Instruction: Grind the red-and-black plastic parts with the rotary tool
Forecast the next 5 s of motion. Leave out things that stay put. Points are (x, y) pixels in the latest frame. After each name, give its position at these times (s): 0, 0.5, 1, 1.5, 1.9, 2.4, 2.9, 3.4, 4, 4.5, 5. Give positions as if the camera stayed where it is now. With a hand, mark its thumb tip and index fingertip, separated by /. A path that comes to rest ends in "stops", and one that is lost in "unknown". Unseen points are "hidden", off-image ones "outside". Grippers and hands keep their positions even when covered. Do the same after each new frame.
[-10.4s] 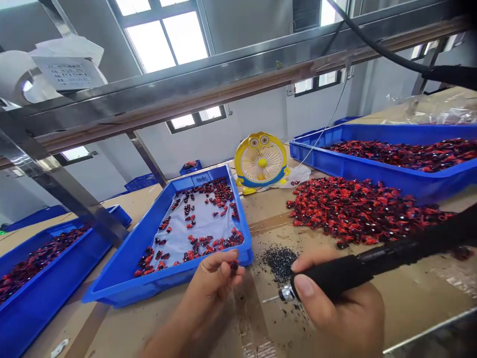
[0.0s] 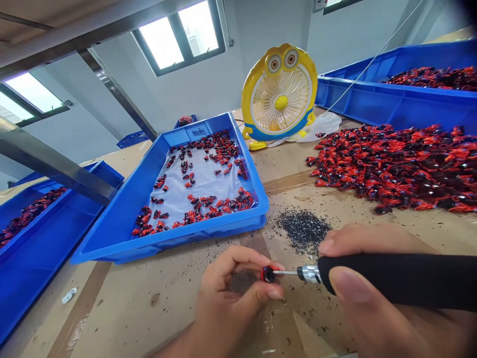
black rotary tool: (395, 279) (383, 284) (382, 288) (377, 287) (378, 286) (380, 286) (374, 287) (401, 278) (401, 282) (387, 292) (379, 295)
left hand: (286, 284)/(268, 267) (290, 286)/(273, 270) (288, 284)/(274, 271) (287, 284)/(274, 271) (287, 283)/(274, 269) (283, 281)/(272, 268) (283, 282)/(274, 269) (284, 283)/(272, 271) (280, 275)/(267, 266) (285, 280)/(272, 269) (284, 280)/(272, 269)
right hand: (324, 252)/(326, 262) (296, 253)/(310, 248) (310, 259)/(313, 273) (305, 260)/(311, 269) (311, 262)/(317, 271) (312, 260)/(315, 270) (304, 262)/(309, 271) (328, 253)/(331, 259) (337, 259)/(338, 265) (311, 258)/(312, 266) unknown

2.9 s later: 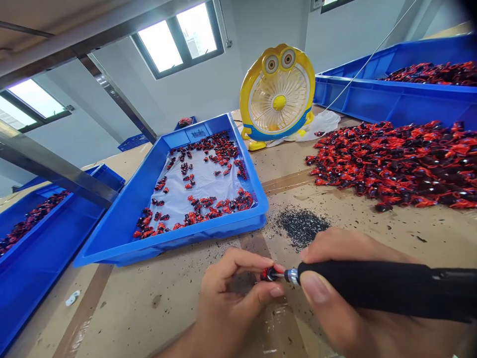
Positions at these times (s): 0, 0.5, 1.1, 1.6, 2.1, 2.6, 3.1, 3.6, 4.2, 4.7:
black rotary tool: (371, 285) (398, 275) (398, 279) (384, 290) (377, 293) (371, 296) hidden hidden (386, 275) (405, 270)
left hand: (283, 282)/(273, 269) (284, 282)/(272, 270) (280, 275)/(267, 265) (285, 279)/(272, 269) (284, 280)/(272, 269) (287, 280)/(273, 271) (279, 278)/(269, 269) (277, 272)/(268, 267) (278, 274)/(267, 265) (283, 275)/(267, 265)
right hand: (303, 261)/(308, 270) (325, 251)/(329, 258) (335, 257)/(336, 264) (309, 257)/(310, 265) unknown

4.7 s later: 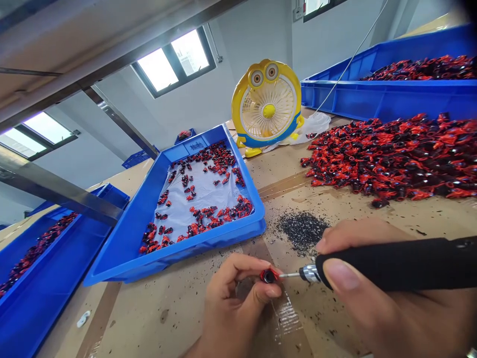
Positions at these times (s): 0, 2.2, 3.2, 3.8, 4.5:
black rotary tool: (388, 266) (362, 291) (362, 292) (358, 286) (397, 272)
left hand: (282, 280)/(268, 271) (293, 289)/(279, 276) (291, 283)/(276, 274) (290, 282)/(276, 273) (278, 279)/(270, 270)
right hand: (327, 250)/(325, 261) (301, 267)/(302, 280) (298, 266)/(303, 277) (300, 266)/(302, 279) (330, 250)/(330, 257)

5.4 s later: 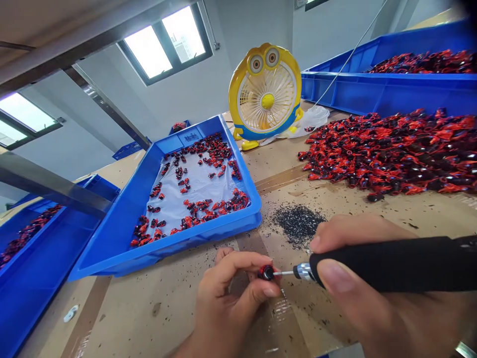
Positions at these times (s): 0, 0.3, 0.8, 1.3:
black rotary tool: (384, 265) (367, 265) (363, 274) (366, 283)
left hand: (281, 280)/(271, 268) (281, 281)/(272, 267) (282, 285)/(275, 268) (283, 290)/(276, 272)
right hand: (316, 248)/(322, 265) (301, 249)/(309, 266) (298, 252)/(301, 263) (296, 258)/(304, 260)

